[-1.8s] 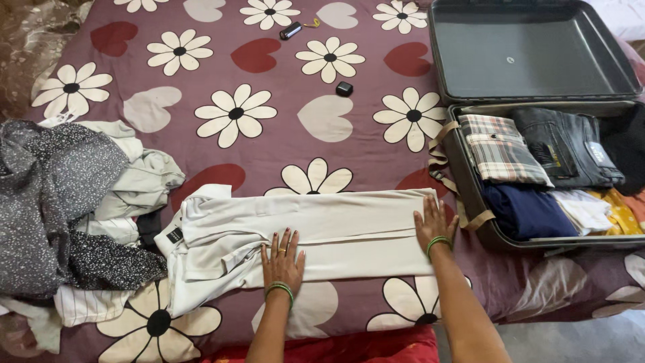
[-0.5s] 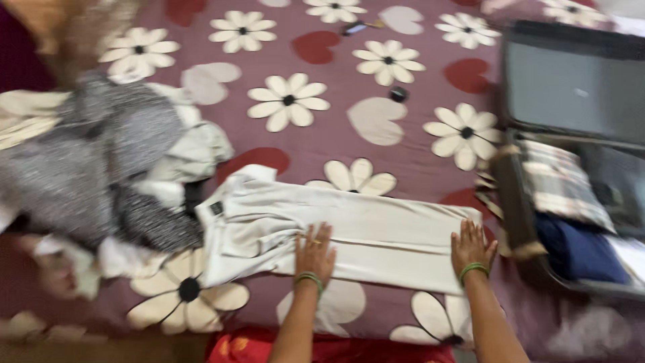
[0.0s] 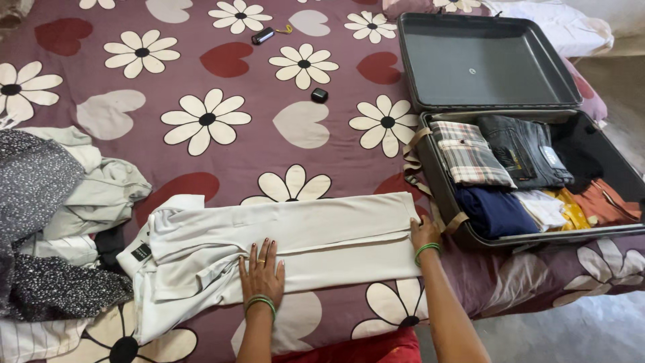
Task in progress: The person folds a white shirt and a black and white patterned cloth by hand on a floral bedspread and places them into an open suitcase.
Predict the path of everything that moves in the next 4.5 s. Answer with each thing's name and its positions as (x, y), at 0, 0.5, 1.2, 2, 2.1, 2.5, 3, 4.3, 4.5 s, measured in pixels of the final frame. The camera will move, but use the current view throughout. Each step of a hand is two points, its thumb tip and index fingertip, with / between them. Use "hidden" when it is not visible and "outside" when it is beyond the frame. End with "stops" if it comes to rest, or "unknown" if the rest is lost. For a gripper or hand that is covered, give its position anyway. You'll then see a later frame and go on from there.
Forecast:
white collared shirt: (277, 247) (277, 247) (259, 248) (260, 251) (262, 251) (259, 254) (261, 260) (267, 250) (263, 246)
left hand: (282, 263)/(272, 241) (283, 264)/(274, 242) (284, 263)/(275, 241) (285, 265)/(275, 244) (286, 264)/(275, 243) (345, 243)/(340, 221) (342, 224)/(337, 206) (344, 280)/(338, 259) (345, 280)/(335, 257)
right hand: (411, 217)/(422, 214) (405, 222)/(416, 220) (332, 225)/(340, 217) (326, 259)/(333, 237) (330, 253)/(335, 233) (348, 241)/(346, 220) (344, 217)/(348, 199) (348, 270)/(345, 249) (336, 248)/(332, 228)

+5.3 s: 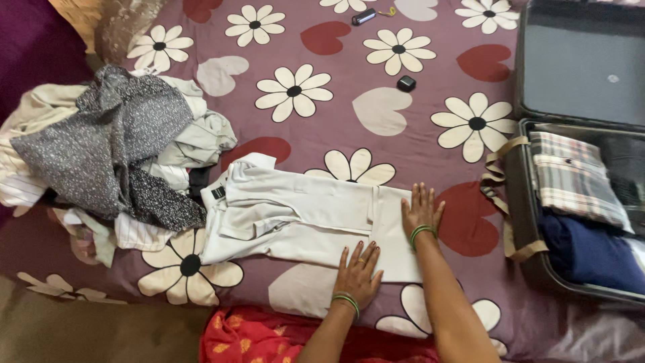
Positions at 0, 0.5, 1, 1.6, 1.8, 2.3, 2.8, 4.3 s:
white collared shirt: (312, 217) (314, 216) (313, 218) (289, 212) (287, 212) (290, 209) (287, 209) (294, 215)
left hand: (380, 272)/(377, 247) (385, 275)/(381, 249) (382, 283)/(379, 260) (312, 250)/(312, 243) (307, 249)/(302, 242) (307, 240)/(302, 224) (334, 244)/(322, 218) (338, 266)/(334, 240)
right hand: (403, 200)/(417, 184) (410, 251)/(425, 233) (407, 239)/(420, 224) (329, 227)/(333, 209) (336, 227)/(335, 214) (371, 220)/(368, 211) (333, 216)/(333, 196) (359, 236)/(366, 229)

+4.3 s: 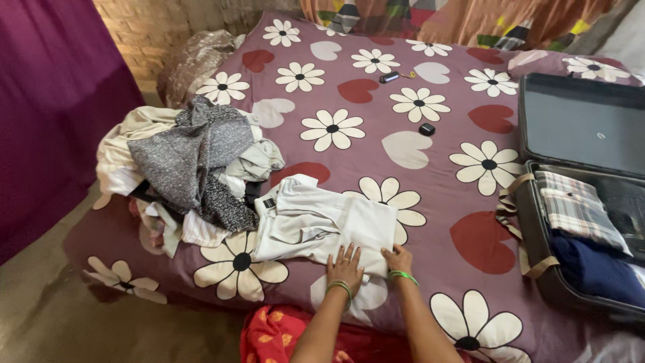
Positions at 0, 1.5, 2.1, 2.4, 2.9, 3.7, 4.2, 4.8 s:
white collared shirt: (324, 224) (373, 247) (369, 250) (369, 246) (369, 249) (371, 250) (398, 262) (383, 253)
left hand: (362, 269)/(358, 247) (392, 283)/(381, 271) (390, 272)/(386, 244) (390, 274)/(381, 245) (391, 273)/(385, 246) (389, 276)/(383, 251) (420, 291)/(420, 265) (360, 243)/(354, 239)
right hand: (380, 246)/(385, 241) (385, 246)/(384, 235) (394, 242)/(390, 230) (384, 240)/(383, 226) (385, 221)/(391, 208) (401, 258)/(416, 249) (433, 263)/(438, 256) (403, 237)/(408, 225)

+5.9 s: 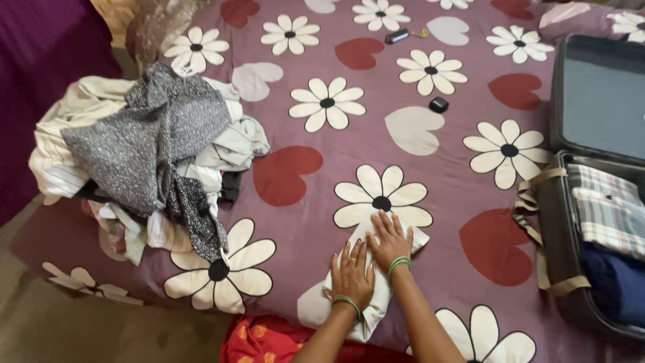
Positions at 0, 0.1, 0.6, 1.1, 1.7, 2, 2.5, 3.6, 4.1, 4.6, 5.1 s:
white collared shirt: (371, 267) (372, 269) (384, 267) (404, 252) (402, 289) (413, 284) (433, 277) (421, 292) (414, 279) (413, 286) (456, 285)
left hand: (370, 267)/(363, 243) (370, 267)/(363, 242) (373, 277)/(364, 251) (418, 278)/(407, 250) (374, 287)/(382, 275) (388, 275)/(393, 252) (399, 272)/(404, 248) (377, 259)/(371, 230) (382, 257)/(353, 229) (377, 263)/(353, 238) (401, 247)/(381, 216)
right hand: (369, 234)/(375, 215) (370, 234)/(377, 216) (386, 263)/(421, 254) (400, 247)/(411, 224) (401, 287)/(396, 272) (403, 279)/(405, 258) (409, 270)/(410, 248) (437, 306)/(468, 294) (423, 297)/(454, 292) (427, 296)/(444, 285) (475, 285)/(481, 271)

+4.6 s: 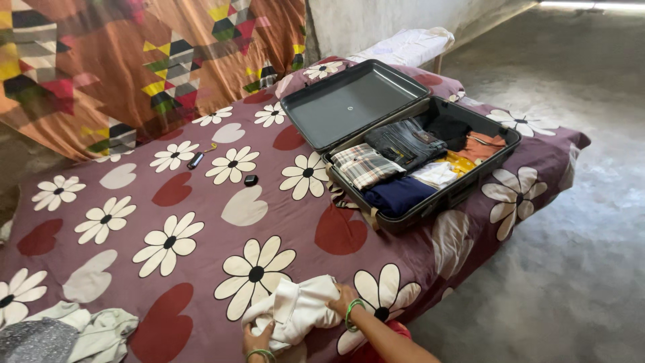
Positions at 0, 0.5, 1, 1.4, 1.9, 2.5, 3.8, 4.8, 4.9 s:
white collared shirt: (295, 308) (301, 281) (370, 195) (421, 172) (425, 173) (436, 173) (427, 174) stops
left hand: (276, 316)/(250, 315) (276, 290)/(251, 282) (348, 202)/(321, 191) (403, 182)/(375, 176) (404, 177)/(397, 161) (423, 192)/(416, 177) (295, 288)/(285, 270) (217, 336)/(203, 324) (193, 333)/(182, 320)
right hand: (326, 303)/(332, 285) (333, 268)/(332, 257) (406, 186)/(405, 171) (451, 161)/(452, 141) (449, 156)/(447, 148) (421, 180)/(422, 164) (298, 278)/(292, 265) (222, 334)/(214, 319) (220, 333)/(212, 318)

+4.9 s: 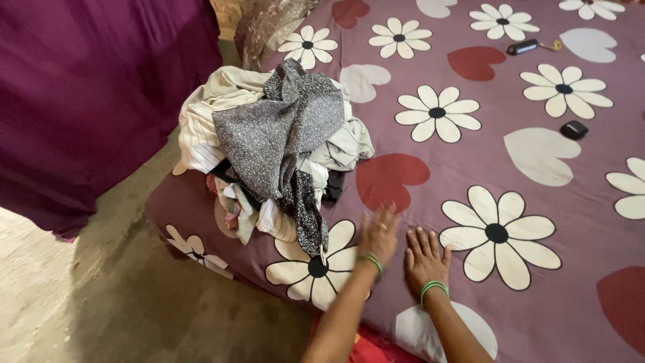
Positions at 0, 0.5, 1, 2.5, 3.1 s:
black and white patterned cloth: (280, 136) (298, 144) (397, 258) (537, 314) (470, 276)
left hand: (393, 228)/(396, 210) (333, 177)/(327, 170) (490, 339)/(497, 336) (345, 196)/(331, 173) (438, 313)/(436, 305)
right hand: (408, 252)/(412, 231) (410, 259)/(413, 238) (500, 295)/(491, 280) outside (474, 326)/(472, 318)

